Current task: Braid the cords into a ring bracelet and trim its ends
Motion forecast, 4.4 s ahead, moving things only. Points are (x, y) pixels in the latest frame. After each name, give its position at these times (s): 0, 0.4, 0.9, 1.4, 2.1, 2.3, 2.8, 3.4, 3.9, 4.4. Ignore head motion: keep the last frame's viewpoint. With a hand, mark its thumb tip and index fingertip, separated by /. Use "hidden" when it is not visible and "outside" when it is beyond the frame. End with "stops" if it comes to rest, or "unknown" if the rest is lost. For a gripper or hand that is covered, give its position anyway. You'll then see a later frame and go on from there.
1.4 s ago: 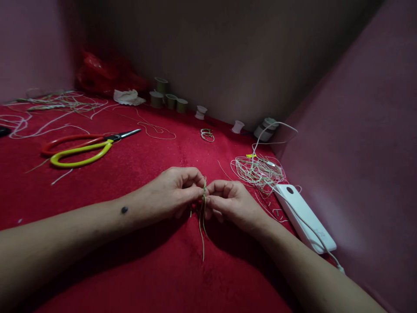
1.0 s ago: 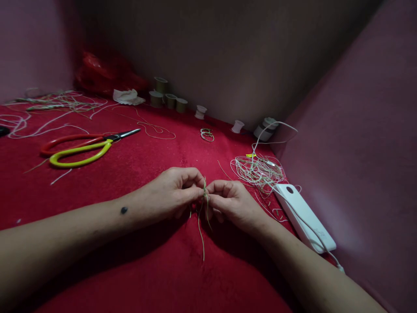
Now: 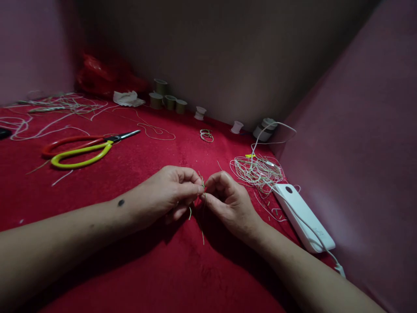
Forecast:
braided green cord bracelet: (203, 189) (202, 190) (202, 194) (205, 202) (206, 201) (206, 203) (207, 200) (205, 197) stops
left hand: (206, 189)/(199, 193) (205, 192)/(199, 195) (206, 192)/(200, 198) (199, 198)/(196, 205) (209, 189)/(207, 195) (208, 189)/(209, 195) (208, 194)/(203, 194) (203, 193)/(204, 199) (205, 198)/(207, 205) (206, 192)/(201, 199)
right hand: (201, 195)/(206, 191) (200, 197)/(202, 194) (203, 188)/(205, 198) (208, 185)/(211, 197) (199, 203)/(202, 211) (199, 207)/(201, 213) (207, 197)/(209, 199) (205, 191)/(209, 198) (204, 193)/(209, 200) (206, 187)/(210, 193)

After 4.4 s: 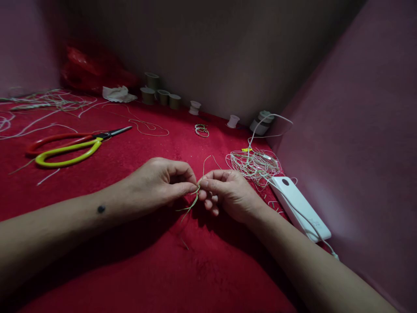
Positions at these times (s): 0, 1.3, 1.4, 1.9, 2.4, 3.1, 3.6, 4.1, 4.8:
left hand: (199, 187)/(195, 194) (200, 187)/(193, 190) (200, 186)/(196, 191) (197, 187)/(192, 189) (196, 190)/(192, 191) (200, 186)/(200, 186) (194, 187)/(193, 190) (191, 181)/(196, 173) (172, 185)/(175, 188)
right hand: (198, 181)/(203, 188) (198, 181)/(198, 185) (199, 180)/(197, 184) (199, 184)/(197, 186) (201, 187)/(198, 190) (203, 184)/(201, 189) (202, 186)/(198, 192) (203, 184)/(199, 189) (207, 184)/(205, 186)

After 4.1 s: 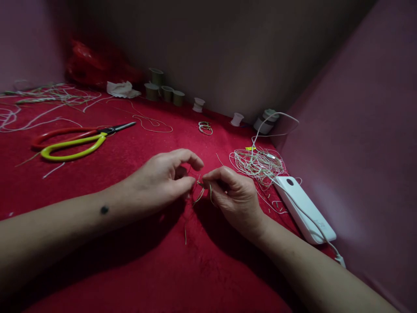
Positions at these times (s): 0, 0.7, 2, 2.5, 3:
left hand: (195, 178)/(200, 170) (176, 181)/(179, 185) (200, 170)/(189, 181) (201, 187)/(192, 194) (210, 184)/(209, 183)
right hand: (207, 182)/(203, 186) (212, 181)/(210, 183) (219, 171)/(215, 179) (205, 183)/(208, 187) (207, 172)/(211, 177)

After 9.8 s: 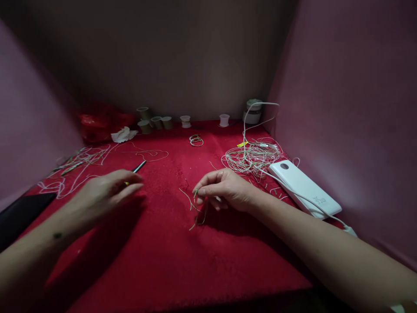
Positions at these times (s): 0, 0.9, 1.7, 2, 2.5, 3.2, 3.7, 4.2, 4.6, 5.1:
braided green cord bracelet: (197, 199) (193, 182) (193, 185) (194, 184) (195, 185) (192, 193) (193, 189) (201, 176) (203, 173) (200, 177)
right hand: (197, 195)/(196, 196) (197, 180)/(194, 191) (196, 194)/(193, 200) (199, 187)/(194, 194) (199, 190)/(196, 197) (197, 196)/(194, 202) (196, 194)/(192, 200) (201, 176)/(197, 173) (201, 172)/(197, 171) (196, 176)/(194, 175)

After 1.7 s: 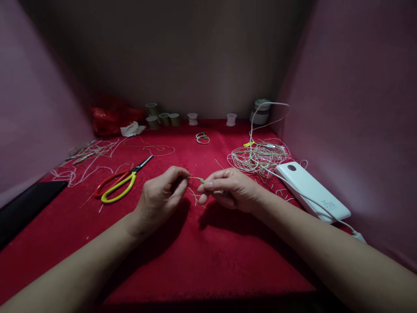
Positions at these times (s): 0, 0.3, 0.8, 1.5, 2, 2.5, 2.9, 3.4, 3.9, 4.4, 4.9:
braided green cord bracelet: (199, 180) (201, 179) (202, 180) (199, 188) (200, 184) (208, 171) (209, 169) (207, 172) (204, 176) (201, 181) (204, 184)
left hand: (188, 182)/(190, 181) (188, 179)/(186, 181) (192, 183)/(191, 178) (195, 189)/(197, 183) (185, 181)/(187, 182) (196, 185)/(198, 186) (210, 197)/(217, 194) (213, 192)/(213, 201) (210, 186)/(213, 206) (212, 195)/(205, 215) (215, 205)/(205, 223)
right hand: (202, 188)/(199, 194) (206, 182)/(201, 189) (205, 184)/(202, 191) (203, 190)/(200, 197) (203, 189)/(198, 194) (208, 171)/(204, 169) (208, 168)/(204, 166) (203, 171)/(200, 170) (200, 176)/(202, 178) (198, 178)/(201, 184) (197, 182)/(201, 187)

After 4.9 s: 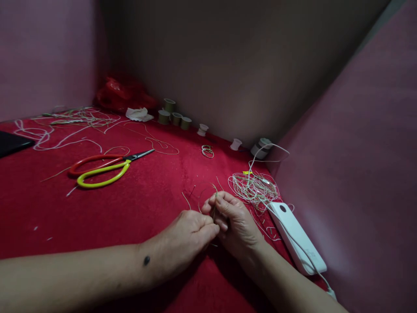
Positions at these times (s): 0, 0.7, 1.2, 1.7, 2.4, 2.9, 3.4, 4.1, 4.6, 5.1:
braided green cord bracelet: (216, 202) (221, 197) (223, 202) (223, 202) (220, 195) (218, 196) (218, 203) (216, 205) (214, 204) (217, 193)
left hand: (219, 228)/(206, 246) (220, 242)/(205, 260) (212, 267)/(206, 287) (200, 294)/(202, 301) (208, 202)/(214, 208) (214, 203)/(221, 203) (214, 214)/(217, 223) (202, 233)/(211, 239) (199, 227)/(206, 236) (218, 214)/(220, 218)
right hand: (215, 197)/(213, 204) (218, 193)/(218, 198) (222, 194)/(220, 200) (222, 195)/(221, 199) (226, 191)/(222, 194) (219, 194)/(215, 198) (222, 200)/(219, 204) (220, 210)/(217, 214) (217, 206)/(214, 211) (215, 193)/(210, 193)

